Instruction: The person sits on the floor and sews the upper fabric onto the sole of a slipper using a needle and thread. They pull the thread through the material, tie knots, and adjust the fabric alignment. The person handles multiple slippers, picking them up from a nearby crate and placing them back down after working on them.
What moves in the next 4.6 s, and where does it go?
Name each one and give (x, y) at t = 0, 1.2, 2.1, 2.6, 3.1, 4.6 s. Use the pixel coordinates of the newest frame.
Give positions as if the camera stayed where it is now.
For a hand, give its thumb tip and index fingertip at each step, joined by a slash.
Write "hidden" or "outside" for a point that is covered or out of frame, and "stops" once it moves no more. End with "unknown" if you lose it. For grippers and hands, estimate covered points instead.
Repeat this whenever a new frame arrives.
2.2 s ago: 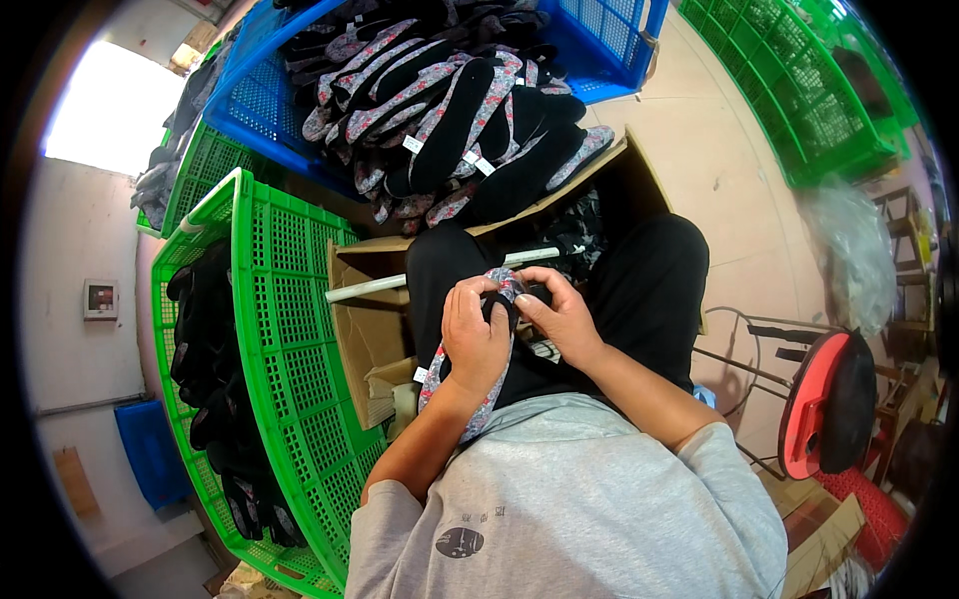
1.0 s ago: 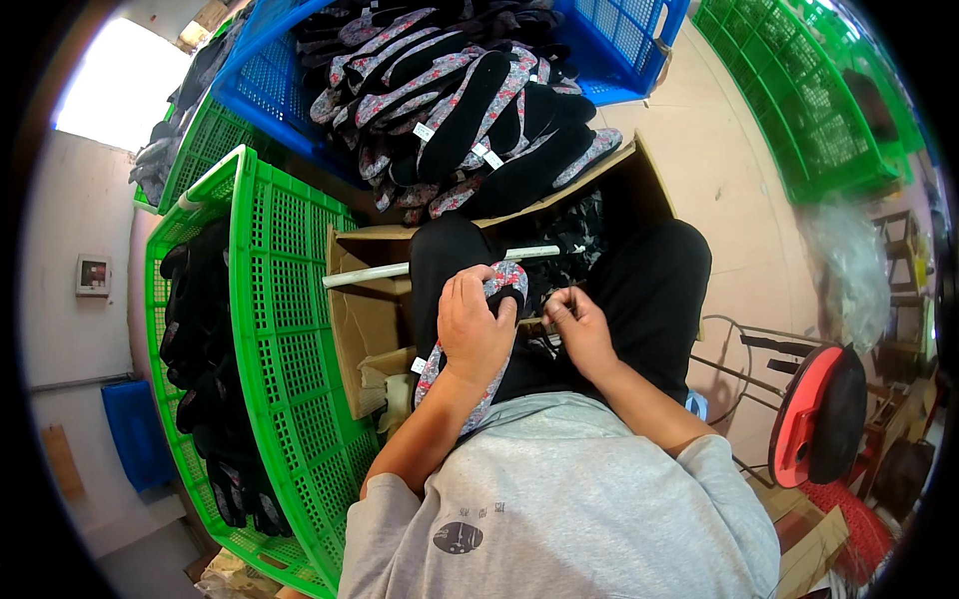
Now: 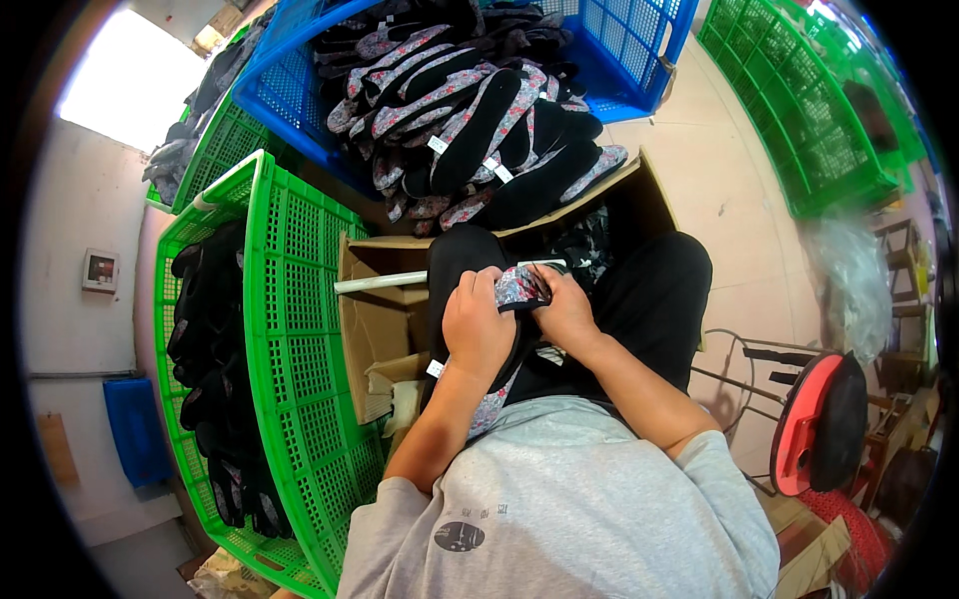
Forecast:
small black thread snips: (538, 280) (548, 291) (525, 295) stops
left hand: (500, 303)/(499, 279) (504, 306)/(495, 300) (502, 308)/(496, 306) unknown
right hand: (533, 306)/(531, 270) (542, 303)/(532, 276) (529, 295)/(523, 276) (538, 302)/(542, 295) stops

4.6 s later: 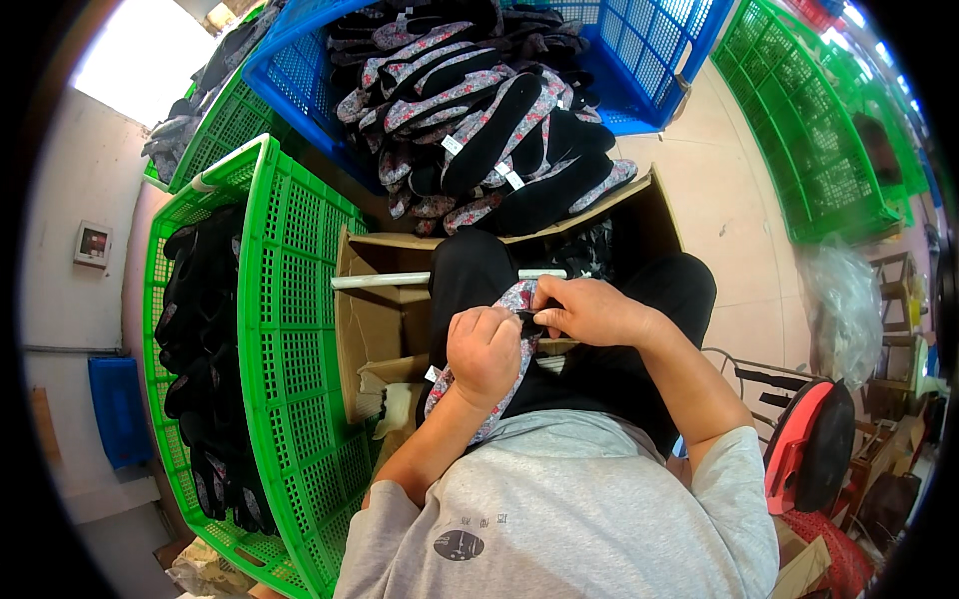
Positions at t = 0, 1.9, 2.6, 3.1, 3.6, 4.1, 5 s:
floral slipper with black sole: (487, 361) (502, 360) (507, 382) (503, 392) (528, 391) (484, 366) (489, 374)
small black thread snips: (530, 311) (553, 274) (567, 315) (560, 323) (546, 325) (552, 331) (537, 354)
left hand: (518, 323)/(517, 326) (530, 292)/(532, 275) (515, 329)/(527, 301) (519, 367)/(523, 360) (503, 354)/(539, 347) (507, 351)/(492, 300) (492, 336)/(472, 310)
right hand: (540, 316)/(546, 308) (545, 291)/(550, 255) (568, 326)/(545, 306) (552, 361)/(532, 339) (527, 346)/(518, 343) (528, 341)/(524, 336) (518, 358)/(530, 358)

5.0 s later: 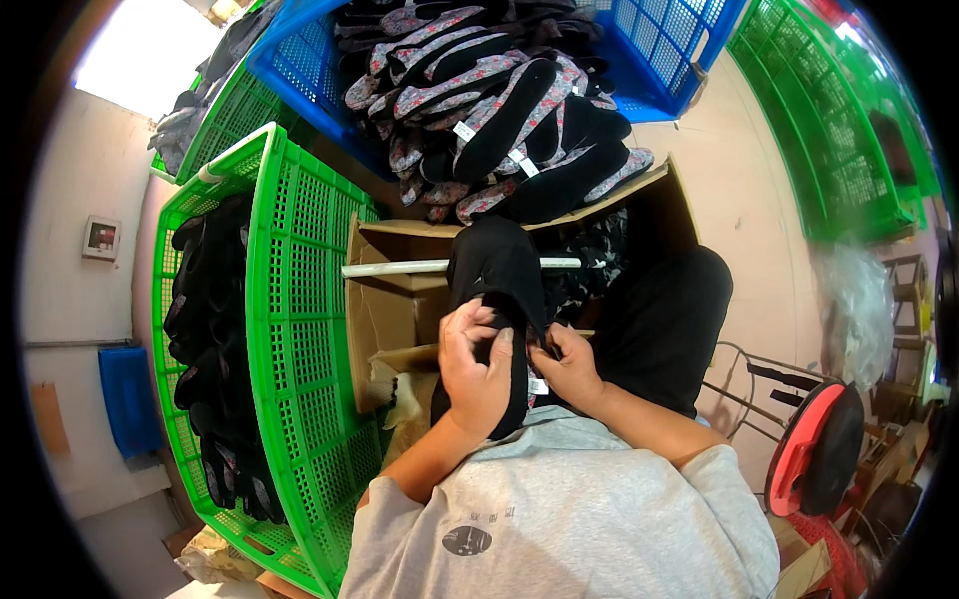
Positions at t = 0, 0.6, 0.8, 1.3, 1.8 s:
small black thread snips: (551, 346) (552, 349) (552, 344) (574, 304) (541, 294)
left hand: (507, 329)/(487, 302) (507, 308)/(510, 295) (506, 302)/(508, 297) (509, 286)/(506, 281) (509, 270)/(505, 269)
right hand: (532, 350)/(544, 351) (528, 351)/(546, 351) (528, 348)/(546, 347) (560, 304)/(548, 293) (537, 305)/(545, 287)

